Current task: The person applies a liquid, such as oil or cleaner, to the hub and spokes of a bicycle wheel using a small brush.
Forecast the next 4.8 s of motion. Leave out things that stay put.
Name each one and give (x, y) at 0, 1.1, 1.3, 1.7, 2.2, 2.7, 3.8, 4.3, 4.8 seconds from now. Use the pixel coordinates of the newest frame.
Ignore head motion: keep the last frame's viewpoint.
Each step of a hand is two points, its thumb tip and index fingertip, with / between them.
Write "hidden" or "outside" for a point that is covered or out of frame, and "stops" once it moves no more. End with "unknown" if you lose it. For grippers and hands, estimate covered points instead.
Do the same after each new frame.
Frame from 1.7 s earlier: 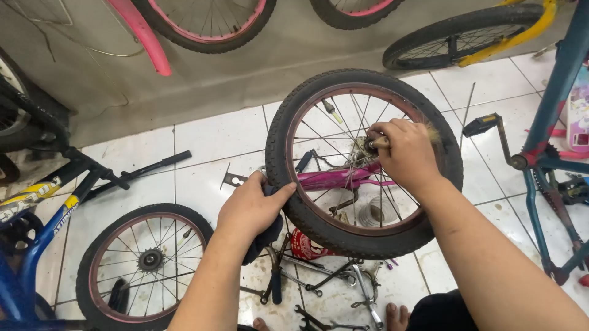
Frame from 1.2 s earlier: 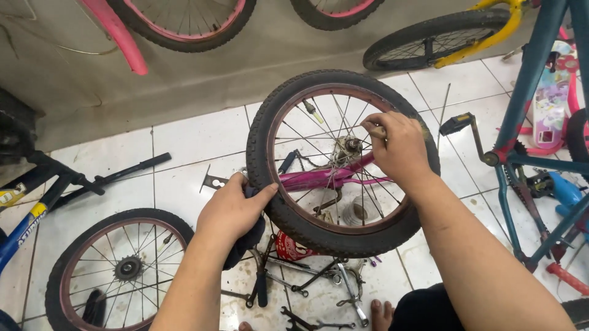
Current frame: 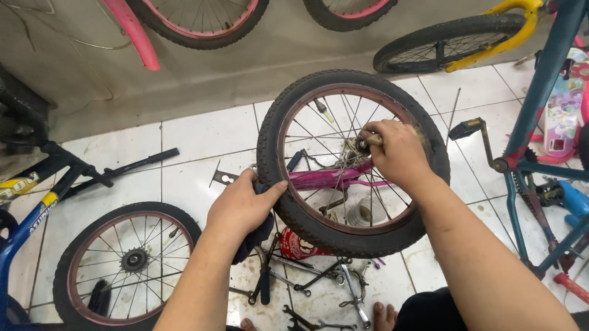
small wooden-handled brush: (394, 138) (437, 130) (435, 131) (424, 144) (423, 148) (417, 152) (409, 157) (407, 155) (405, 161)
left hand: (283, 185)/(260, 189) (282, 184)/(258, 192) (283, 182)/(258, 189) (287, 182)/(256, 184) (286, 176)/(255, 183) (283, 175)/(247, 157) (286, 173)/(249, 154) stops
right hand: (366, 138)/(363, 132) (438, 107)/(421, 112) (456, 111)/(431, 123) (430, 120)/(422, 141) (427, 127)/(420, 144) (418, 135)/(415, 149) (379, 168)/(374, 154) (374, 156)/(370, 153) (375, 163)/(365, 157)

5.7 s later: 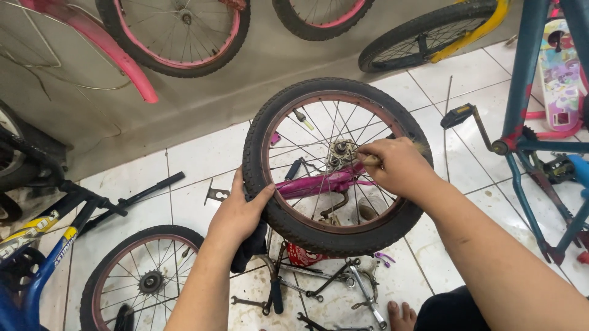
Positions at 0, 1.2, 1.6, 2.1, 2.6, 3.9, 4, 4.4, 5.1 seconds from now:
small wooden-handled brush: (391, 154) (390, 152) (396, 149) (395, 164) (381, 162) (383, 156) (384, 155) (387, 153) (392, 163)
right hand: (366, 163)/(360, 154) (362, 157)/(357, 150) (373, 143)/(368, 139) (358, 165)/(357, 159) (353, 163)/(357, 163) (364, 153)/(361, 148) (364, 151)/(361, 147) (366, 148)/(364, 145) (360, 161)/(357, 151)

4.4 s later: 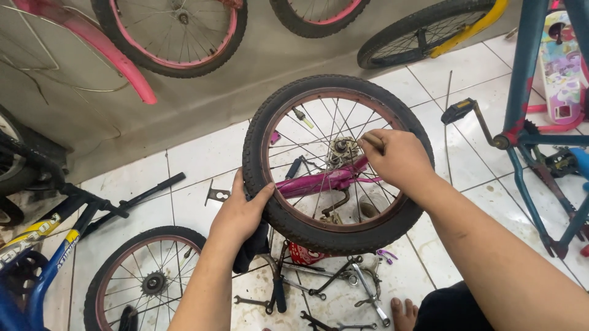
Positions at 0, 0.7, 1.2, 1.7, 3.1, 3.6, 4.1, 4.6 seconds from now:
small wooden-handled brush: (387, 150) (393, 159) (392, 159) (392, 162) (384, 163) (387, 157) (380, 167) (395, 158)
right hand: (366, 145)/(364, 142) (360, 158)/(357, 148) (360, 160)/(361, 151) (362, 163)/(358, 155) (352, 166)/(356, 158) (363, 154)/(358, 145) (357, 167)/(350, 159) (366, 150)/(359, 143)

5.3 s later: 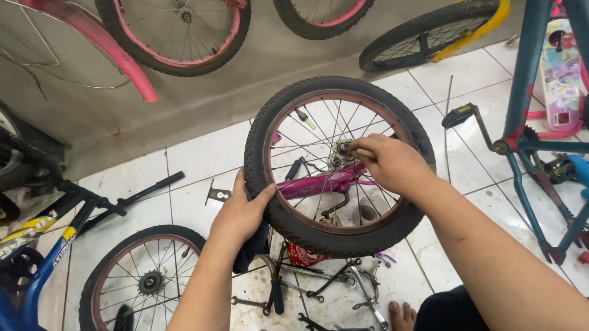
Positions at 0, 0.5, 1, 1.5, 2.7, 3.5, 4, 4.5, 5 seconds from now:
small wooden-handled brush: (389, 161) (384, 167) (386, 161) (383, 163) (395, 174) (388, 171) (382, 166) (377, 184) (382, 178)
right hand: (362, 154)/(351, 151) (355, 162)/(350, 162) (361, 158)/(361, 156) (355, 162)/(359, 169) (361, 160)/(363, 164) (358, 165)/(356, 163) (361, 164)/(356, 154) (361, 185)/(352, 156) (364, 180)/(355, 171)

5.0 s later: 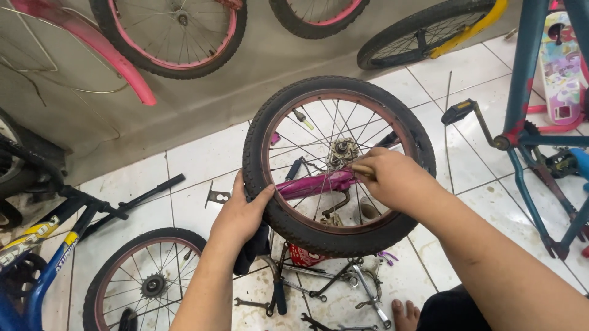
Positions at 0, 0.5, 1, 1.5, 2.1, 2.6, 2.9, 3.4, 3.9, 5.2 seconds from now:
small wooden-handled brush: (382, 177) (382, 164) (381, 164) (388, 166) (380, 165) (381, 167) (393, 172) (388, 174) stops
right hand: (364, 178)/(355, 169) (355, 165)/(350, 152) (348, 166)/(348, 157) (357, 167)/(358, 157) (349, 166)/(354, 153) (349, 173)/(355, 169) (357, 169)/(360, 158) (358, 157)/(361, 143) (353, 160)/(360, 140) (351, 168)/(356, 137)

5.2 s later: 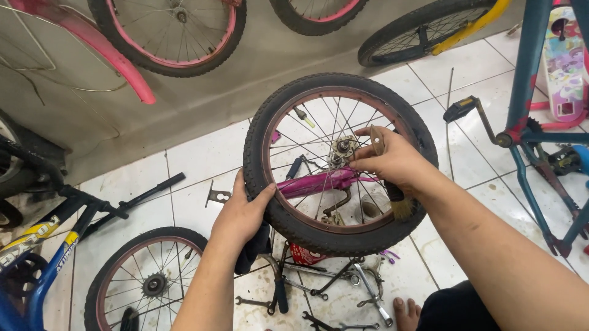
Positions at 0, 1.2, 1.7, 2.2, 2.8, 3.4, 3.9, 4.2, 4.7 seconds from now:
small wooden-handled brush: (389, 173) (385, 162) (380, 164) (376, 166) (392, 159) (405, 158) (391, 160) (384, 161) (382, 151)
right hand: (352, 166)/(356, 135) (358, 165)/(356, 128) (356, 162)/(347, 132) (355, 162)/(348, 136) (356, 158)/(357, 145) (370, 150)/(370, 141) (360, 166)/(359, 145) (355, 159)/(356, 153) (362, 149)/(357, 138)

